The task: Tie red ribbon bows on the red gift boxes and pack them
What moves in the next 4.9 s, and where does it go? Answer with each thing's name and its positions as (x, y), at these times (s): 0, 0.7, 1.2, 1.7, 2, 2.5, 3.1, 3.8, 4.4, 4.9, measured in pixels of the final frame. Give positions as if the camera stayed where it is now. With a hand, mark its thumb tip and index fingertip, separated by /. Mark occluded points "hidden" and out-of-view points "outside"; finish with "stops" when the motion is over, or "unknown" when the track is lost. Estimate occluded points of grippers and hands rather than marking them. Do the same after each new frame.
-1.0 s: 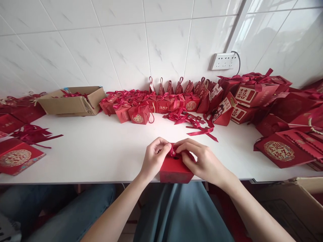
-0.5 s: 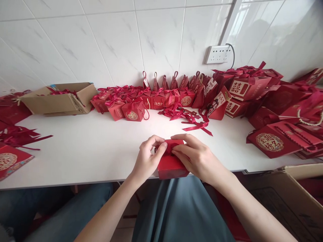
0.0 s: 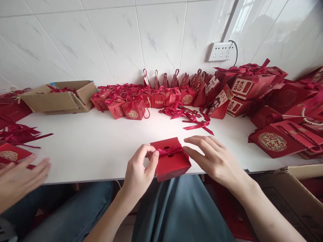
red gift box: (171, 159) (172, 159) (171, 158) (170, 163) (170, 163) (172, 161) (172, 161) (177, 164) (171, 165) (171, 171)
red satin ribbon: (169, 152) (170, 151) (169, 152) (167, 155) (167, 154) (170, 154) (171, 155) (182, 155) (171, 155) (175, 163)
left hand: (155, 152)/(157, 157) (162, 152)/(158, 162) (156, 150)/(155, 159) (162, 153)/(162, 157) (161, 151)/(162, 158) (158, 150)/(157, 158) (160, 153)/(157, 159) (176, 154)/(179, 156) (158, 143)/(160, 138) (158, 162)/(166, 164)
right hand: (192, 150)/(184, 150) (175, 146)/(187, 158) (183, 145)/(188, 157) (172, 156)/(170, 156) (173, 154)/(170, 155) (182, 148)/(182, 147) (185, 147)/(194, 166) (187, 155)/(186, 160) (185, 158)/(185, 155) (185, 161)/(186, 161)

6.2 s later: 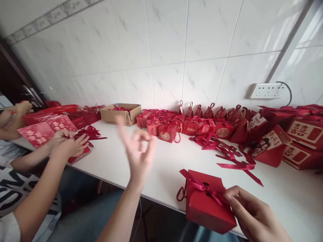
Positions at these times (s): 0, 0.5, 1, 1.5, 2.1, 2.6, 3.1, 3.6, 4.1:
red gift box: (208, 202) (215, 203) (215, 202) (217, 201) (216, 201) (215, 200) (214, 199) (214, 202) (213, 198)
red satin ribbon: (207, 190) (219, 192) (221, 190) (220, 185) (220, 187) (220, 187) (219, 189) (219, 190) (211, 189)
left hand: (148, 138)/(138, 119) (211, 187)/(218, 186) (214, 183)/(216, 189) (214, 188)/(213, 188) (212, 184)/(213, 188) (213, 184)/(217, 188) (212, 183)/(215, 187) (211, 184)/(217, 186) (194, 182)/(191, 185)
right hand: (225, 192)/(226, 209) (224, 197)/(226, 196) (225, 198)/(222, 191) (225, 190)/(222, 184) (227, 194)/(224, 191) (227, 194)/(222, 192) (224, 189)/(221, 192) (223, 181)/(219, 184) (227, 182)/(222, 183)

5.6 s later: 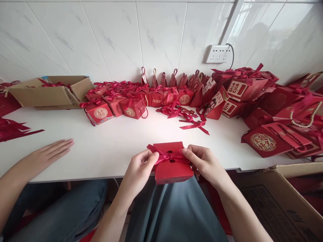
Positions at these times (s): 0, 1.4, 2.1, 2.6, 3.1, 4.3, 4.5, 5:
red gift box: (172, 163) (171, 161) (154, 154) (155, 154) (149, 154) stops
red satin ribbon: (170, 157) (170, 155) (151, 145) (154, 145) (147, 151) (151, 149) (150, 148) (148, 148)
left hand: (158, 151)/(151, 165) (161, 162)/(152, 156) (142, 149)/(135, 138) (135, 148)/(135, 142) (154, 200)/(162, 185) (149, 146)/(148, 150) (145, 144)/(146, 146) (137, 146)/(139, 147)
right hand: (181, 148)/(192, 162) (205, 146)/(193, 153) (175, 155)/(174, 141) (162, 165)/(168, 136) (171, 146)/(167, 141) (168, 153)/(174, 163) (178, 152)/(179, 156) (140, 175)/(144, 189)

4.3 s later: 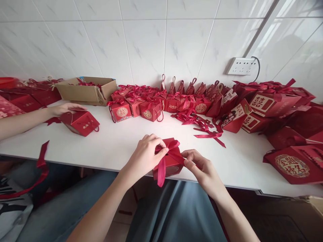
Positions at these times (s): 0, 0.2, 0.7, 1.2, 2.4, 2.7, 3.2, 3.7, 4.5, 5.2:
red gift box: (168, 159) (168, 158) (167, 157) (167, 157) (168, 157) (169, 157) (168, 157) (163, 158) stops
red satin ribbon: (167, 151) (167, 150) (165, 149) (166, 148) (166, 147) (165, 147) (166, 148) (161, 147) (162, 149) (161, 151)
left hand: (165, 147)/(164, 152) (162, 145)/(163, 147) (155, 145)/(157, 147) (158, 144)/(163, 145) (156, 140)/(157, 145) (156, 142)/(159, 140) (159, 141)/(159, 143) (155, 143)/(156, 142) (158, 146)/(157, 153) (156, 150)/(157, 155)
right hand: (184, 157)/(188, 168) (195, 158)/(195, 162) (156, 173)/(157, 188) (157, 169)/(158, 184) (168, 172)/(169, 191) (168, 174)/(169, 193) (174, 175)/(179, 183) (165, 144)/(162, 146) (169, 145)/(165, 148) (165, 147)/(162, 147)

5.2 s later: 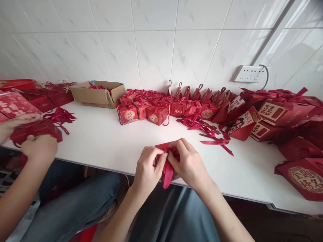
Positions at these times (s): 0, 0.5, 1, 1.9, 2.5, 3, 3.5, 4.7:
red gift box: (168, 161) (159, 160) (159, 159) (166, 159) (167, 160) (166, 164) (169, 163) (170, 165)
red satin ribbon: (168, 155) (160, 157) (159, 156) (165, 152) (166, 153) (165, 157) (168, 157) (169, 158)
left hand: (164, 154)/(165, 159) (156, 155)/(157, 160) (155, 146)/(152, 154) (155, 144)/(147, 156) (159, 146)/(153, 154) (155, 149)/(150, 161) (155, 152)/(153, 161) (159, 154)/(155, 155)
right hand: (172, 151)/(170, 151) (170, 151)/(166, 155) (161, 156)/(163, 158) (174, 141)/(183, 155) (174, 144)/(184, 156) (177, 152)/(183, 160) (182, 152)/(185, 162) (189, 155)/(191, 156)

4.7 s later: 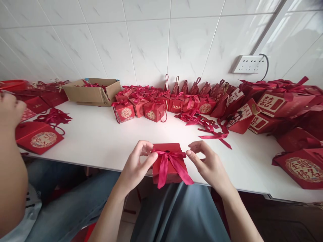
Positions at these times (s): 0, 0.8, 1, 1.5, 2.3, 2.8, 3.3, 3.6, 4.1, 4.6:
red gift box: (168, 163) (167, 163) (166, 162) (161, 162) (167, 161) (165, 162) (166, 160) (167, 161) (180, 158) (213, 166)
red satin ribbon: (167, 155) (164, 154) (164, 154) (160, 155) (165, 154) (164, 156) (165, 153) (165, 153) (177, 154) (217, 166)
left hand: (156, 152)/(152, 152) (156, 148)/(155, 150) (154, 150)/(154, 152) (153, 156)/(155, 160) (156, 146)/(148, 158) (152, 152)/(146, 165) (152, 151)/(146, 163) (147, 147)/(144, 160) (169, 156)/(166, 160) (216, 184)/(223, 193)
right hand: (186, 151)/(188, 152) (168, 174)/(164, 167) (172, 155)/(168, 153) (169, 151)/(164, 156) (176, 143)/(189, 159) (177, 152)/(181, 154) (178, 147)/(180, 147) (183, 177)/(179, 135) (183, 173)/(195, 136) (210, 186)/(250, 149)

